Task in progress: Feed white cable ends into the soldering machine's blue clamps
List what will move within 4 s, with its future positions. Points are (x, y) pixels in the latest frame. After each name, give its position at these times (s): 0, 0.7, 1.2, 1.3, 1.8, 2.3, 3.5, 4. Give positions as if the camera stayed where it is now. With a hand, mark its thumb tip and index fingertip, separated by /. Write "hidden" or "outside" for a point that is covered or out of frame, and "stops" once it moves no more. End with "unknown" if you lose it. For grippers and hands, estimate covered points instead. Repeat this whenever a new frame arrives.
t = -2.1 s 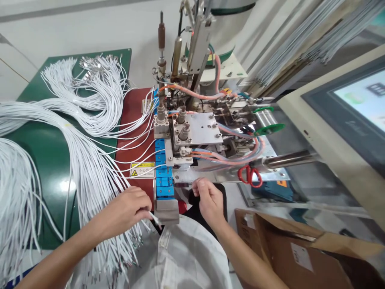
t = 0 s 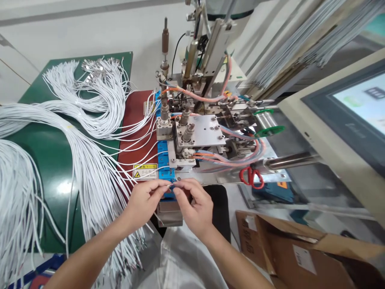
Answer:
left hand: (167, 186)/(174, 185) (165, 186)/(166, 187) (165, 186)/(166, 187) (165, 186)/(167, 188) (165, 186)/(168, 187) (166, 189)/(168, 190) (170, 189)/(175, 183) (172, 187)/(173, 188)
right hand: (178, 187)/(174, 186) (171, 184)/(168, 188) (172, 184)/(169, 184) (172, 183)/(169, 186) (172, 186)/(170, 187) (174, 186)/(173, 193) stops

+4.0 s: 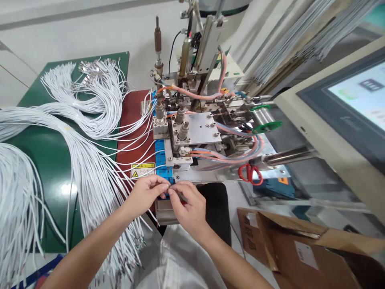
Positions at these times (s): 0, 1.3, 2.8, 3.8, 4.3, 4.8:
left hand: (169, 185)/(170, 187) (165, 190)/(167, 198) (163, 186)/(167, 187) (157, 182)/(163, 185) (158, 190)/(162, 184) (162, 195)/(161, 198)
right hand: (174, 190)/(169, 193) (173, 194)/(170, 196) (181, 183)/(179, 188) (177, 175)/(178, 186) (191, 171)/(186, 180) (184, 190)/(179, 194)

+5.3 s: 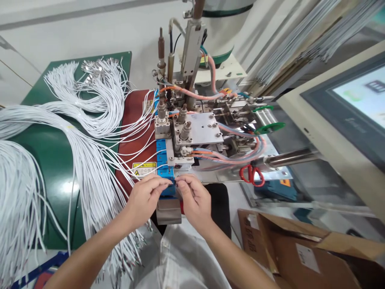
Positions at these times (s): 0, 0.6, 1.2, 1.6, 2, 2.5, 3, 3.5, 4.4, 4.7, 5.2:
left hand: (165, 184)/(173, 184) (164, 182)/(167, 183) (162, 182)/(165, 184) (163, 182)/(165, 182) (164, 184)/(167, 186) (162, 184)/(166, 184) (161, 183)/(165, 183) (165, 182)/(168, 177) (158, 182)/(165, 182) stops
right hand: (180, 183)/(174, 183) (173, 182)/(171, 186) (169, 179)/(167, 184) (174, 179)/(171, 181) (169, 183)/(169, 188) (169, 184)/(168, 186) (171, 180)/(170, 188) (171, 179)/(170, 183) (181, 182)/(179, 186) (180, 180)/(178, 184) (179, 176)/(180, 187)

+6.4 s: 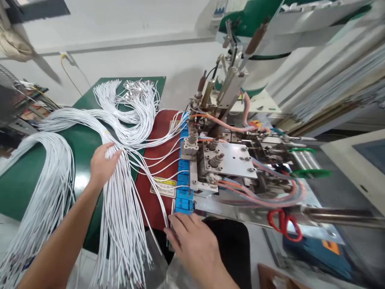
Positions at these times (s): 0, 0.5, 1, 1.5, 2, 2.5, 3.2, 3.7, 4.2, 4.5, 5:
white cable: (153, 185) (150, 193) (153, 199) (152, 194) (159, 201) (158, 196) stops
large bundle of white cables: (112, 148) (113, 146) (118, 148) (126, 151) stops
left hand: (122, 152)/(116, 145) (119, 148)/(106, 138) unknown
right hand: (170, 226)/(169, 218) (163, 234)/(153, 228) (165, 242)/(163, 242) (210, 246)/(206, 249) (207, 222)/(201, 223) (201, 214)/(198, 218) (197, 209)/(193, 216) (195, 207)/(192, 213) (198, 214)/(195, 218) (197, 213)/(195, 222) (198, 211)/(195, 216)

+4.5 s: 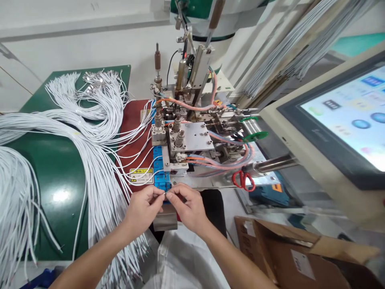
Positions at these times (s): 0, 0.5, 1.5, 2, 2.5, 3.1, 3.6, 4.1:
white cable: hidden hidden hidden hidden hidden (152, 220) (129, 192) (131, 190)
left hand: (162, 195)/(164, 197) (164, 194)/(167, 195) (156, 186)/(161, 188) (156, 187)/(161, 189) (156, 189)/(160, 187) (155, 218)/(155, 222) (165, 197)/(170, 189) (167, 194)/(171, 192)
right hand: (170, 192)/(169, 201) (171, 191)/(169, 196) (179, 181)/(176, 189) (174, 181)/(176, 191) (182, 177)/(179, 184) (191, 188)/(188, 199) (178, 196)/(173, 196) (178, 189)/(174, 191)

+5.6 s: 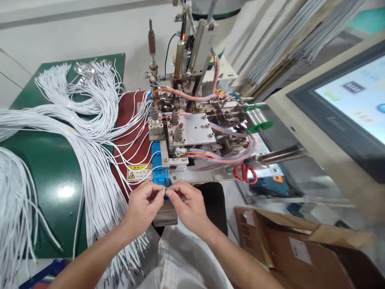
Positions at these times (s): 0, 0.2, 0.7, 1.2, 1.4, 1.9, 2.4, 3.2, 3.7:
white cable: hidden hidden hidden hidden hidden hidden hidden (157, 193) (149, 192)
left hand: (162, 191)/(164, 193) (163, 191)/(165, 191) (155, 190)/(160, 188) (151, 184)/(158, 184) (151, 186)/(163, 179) (152, 190)/(159, 185) (144, 215)/(144, 218) (171, 195)/(169, 194) (163, 186)/(168, 186)
right hand: (170, 188)/(170, 197) (171, 187)/(170, 191) (175, 182)/(175, 188) (174, 179)/(174, 186) (172, 176)/(175, 186) (174, 176)/(177, 188) (195, 175)/(190, 186) (174, 190)/(171, 196) (179, 180)/(174, 182)

